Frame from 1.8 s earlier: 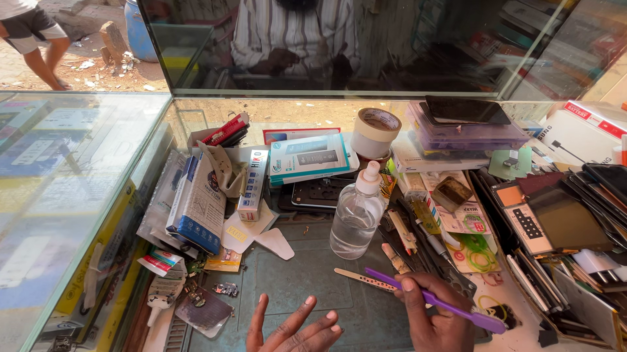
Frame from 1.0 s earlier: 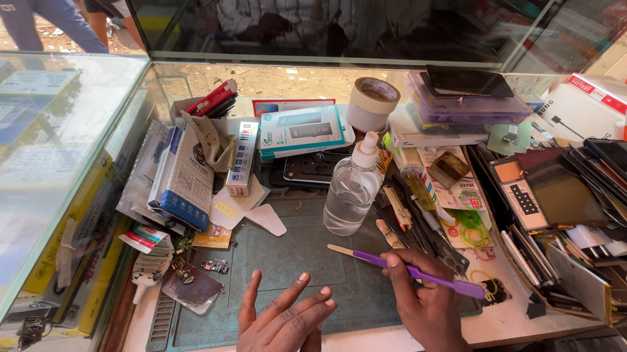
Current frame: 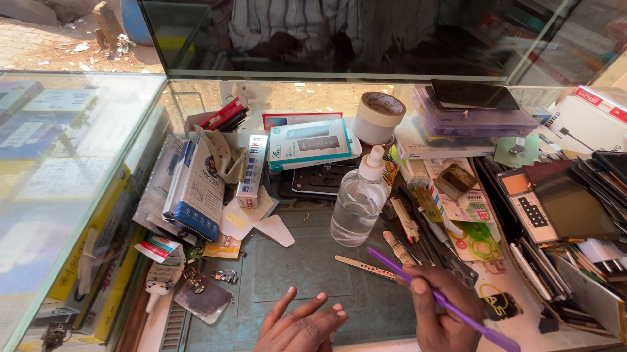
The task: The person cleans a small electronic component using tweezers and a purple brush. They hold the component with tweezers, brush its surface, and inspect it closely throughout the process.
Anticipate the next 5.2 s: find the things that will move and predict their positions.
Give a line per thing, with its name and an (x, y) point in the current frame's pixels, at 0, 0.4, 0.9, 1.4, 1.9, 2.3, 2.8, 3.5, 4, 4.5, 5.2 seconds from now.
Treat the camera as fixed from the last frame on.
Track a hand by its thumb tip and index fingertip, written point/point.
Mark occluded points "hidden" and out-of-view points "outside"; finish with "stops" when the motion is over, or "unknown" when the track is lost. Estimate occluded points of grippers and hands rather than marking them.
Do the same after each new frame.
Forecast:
purple toothbrush: (441, 298) (425, 301) (433, 315) (429, 314) (431, 314) (431, 313) (428, 311) (430, 290) stops
left hand: (333, 321)/(338, 316) (335, 324)/(339, 317) (339, 311)/(343, 308) (345, 309)/(347, 306) (345, 323)/(343, 310) (346, 324)/(343, 310) (346, 319)/(346, 309) (346, 332)/(346, 318) (348, 328)/(347, 314) stops
right hand: (418, 278)/(413, 267) (436, 314)/(425, 294) (411, 298)/(408, 307) (403, 296)/(405, 305) (404, 294)/(403, 303) (404, 294)/(402, 301) (402, 294)/(404, 302) (402, 270)/(401, 273) (407, 269)/(404, 270) (404, 271)/(402, 272) (409, 276)/(406, 277)

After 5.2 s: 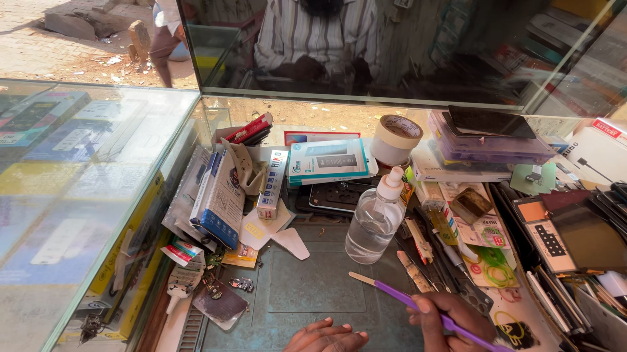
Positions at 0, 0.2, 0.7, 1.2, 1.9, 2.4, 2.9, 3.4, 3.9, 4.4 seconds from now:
purple toothbrush: (443, 320) (444, 325) (444, 321) (434, 315) (447, 319) (422, 310) (439, 297) (439, 303) (450, 300) (436, 296)
left hand: (359, 348)/(360, 334) (359, 348)/(359, 334) (360, 351)/(358, 336) (361, 350)/(358, 335) (357, 351)/(356, 335) (348, 344)/(348, 336) (343, 342)/(343, 335) stops
right hand: (422, 299)/(418, 300) (434, 305)/(431, 302) (427, 302)/(427, 299) (418, 313)/(429, 298) (436, 308)/(468, 274) (409, 329)/(408, 298) (412, 330)/(419, 300) (413, 325)/(422, 304) (423, 321)/(423, 295) (418, 310)/(406, 295)

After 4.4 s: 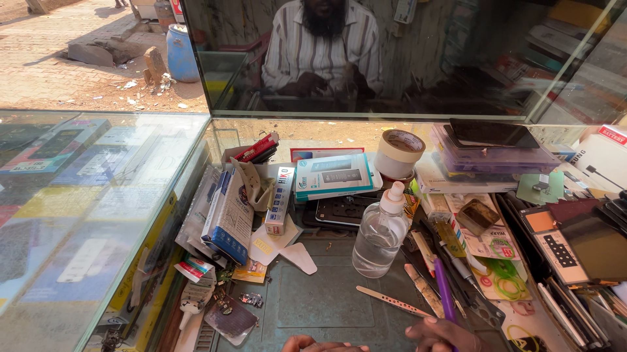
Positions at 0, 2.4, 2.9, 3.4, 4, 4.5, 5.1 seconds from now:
purple toothbrush: (449, 310) (406, 326) (403, 336) (488, 303) (479, 306) (469, 331) (488, 310)
right hand: (431, 324)/(418, 309) (403, 338)/(392, 311) (405, 349)/(392, 318) (434, 325)/(479, 299) (434, 329)/(464, 301) outside/(463, 333) (436, 327)/(463, 299)

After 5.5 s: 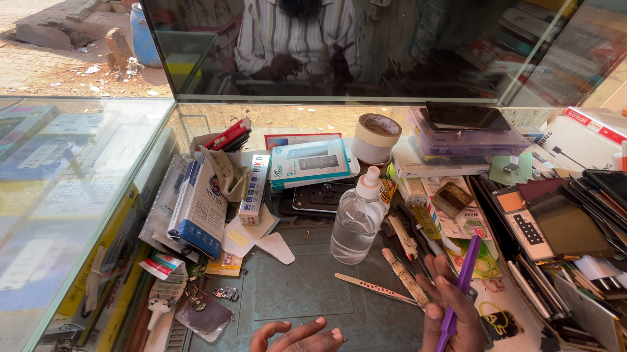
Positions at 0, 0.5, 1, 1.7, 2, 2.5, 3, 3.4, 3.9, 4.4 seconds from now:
purple toothbrush: (458, 295) (424, 348) (378, 321) (434, 258) (402, 275) stops
small black circuit board: hidden (326, 323) (317, 320) (344, 339) (344, 340) (337, 339) (329, 335) (322, 332) (314, 329) hidden
left hand: (329, 340)/(332, 333) (319, 332)/(311, 304) (313, 326)/(307, 311) (334, 348)/(333, 334) (335, 346)/(333, 333) (334, 345)/(327, 331) (330, 339)/(325, 316) (336, 339)/(328, 328) (310, 335)/(306, 320) unknown
right hand: (431, 305)/(440, 280) (390, 334)/(389, 312) (370, 318)/(374, 292) (433, 280)/(431, 262) (418, 285)/(419, 263) (400, 306)/(415, 277) (396, 305)/(418, 270) (390, 299)/(407, 261) (385, 332)/(366, 308) (398, 329)/(386, 308)

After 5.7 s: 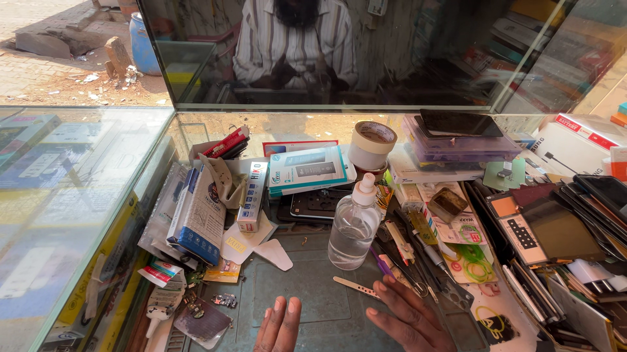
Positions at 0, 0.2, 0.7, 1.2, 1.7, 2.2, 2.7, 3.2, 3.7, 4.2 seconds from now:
perforated metal tweezers: (369, 291) (369, 291) (369, 291) (372, 294) (374, 311) (375, 312) (417, 307) (409, 318) (400, 333) (404, 338)
small black circuit board: hidden hidden (334, 340) (333, 341) (335, 344) (322, 333) (311, 326) (328, 333) (334, 338) (336, 338)
left hand: (301, 335)/(290, 308) (322, 339)/(295, 307) (329, 342)/(319, 337) (328, 342)/(320, 335) (333, 346)/(321, 336) (313, 336)/(308, 335) (304, 338)/(303, 324) (323, 349)/(322, 329) outside/(328, 333) outside/(328, 338)
right hand: (391, 342)/(371, 312) (400, 339)/(382, 313) (382, 306)/(381, 276) (387, 303)/(379, 276) (386, 310)/(378, 296) (366, 316)/(379, 296) (416, 309)/(421, 306) (392, 319)/(395, 303) (381, 338)/(387, 326) (381, 337)/(389, 327)

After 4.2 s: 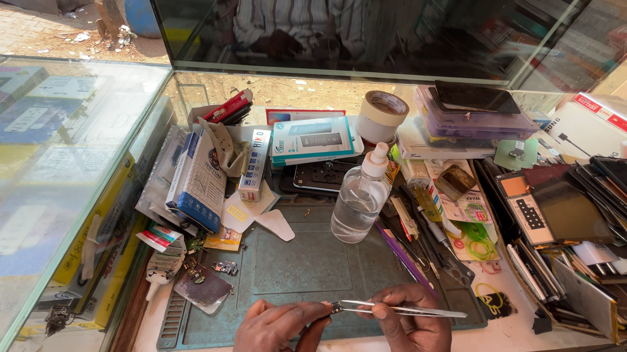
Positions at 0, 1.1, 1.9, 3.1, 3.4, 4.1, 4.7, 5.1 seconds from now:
perforated metal tweezers: (404, 310) (376, 312) (370, 316) (370, 313) (368, 314) (388, 304) (390, 300) (386, 304)
small black circuit board: (334, 307) (333, 308) (330, 311) (327, 311) (326, 313) (320, 311) stops
right hand: (379, 308)/(387, 299) (352, 315)/(352, 294) (347, 318)/(348, 303) (348, 316)/(347, 302) (347, 318)/(345, 304) (365, 303)/(360, 285) (371, 302)/(363, 296) (362, 305)/(361, 297)

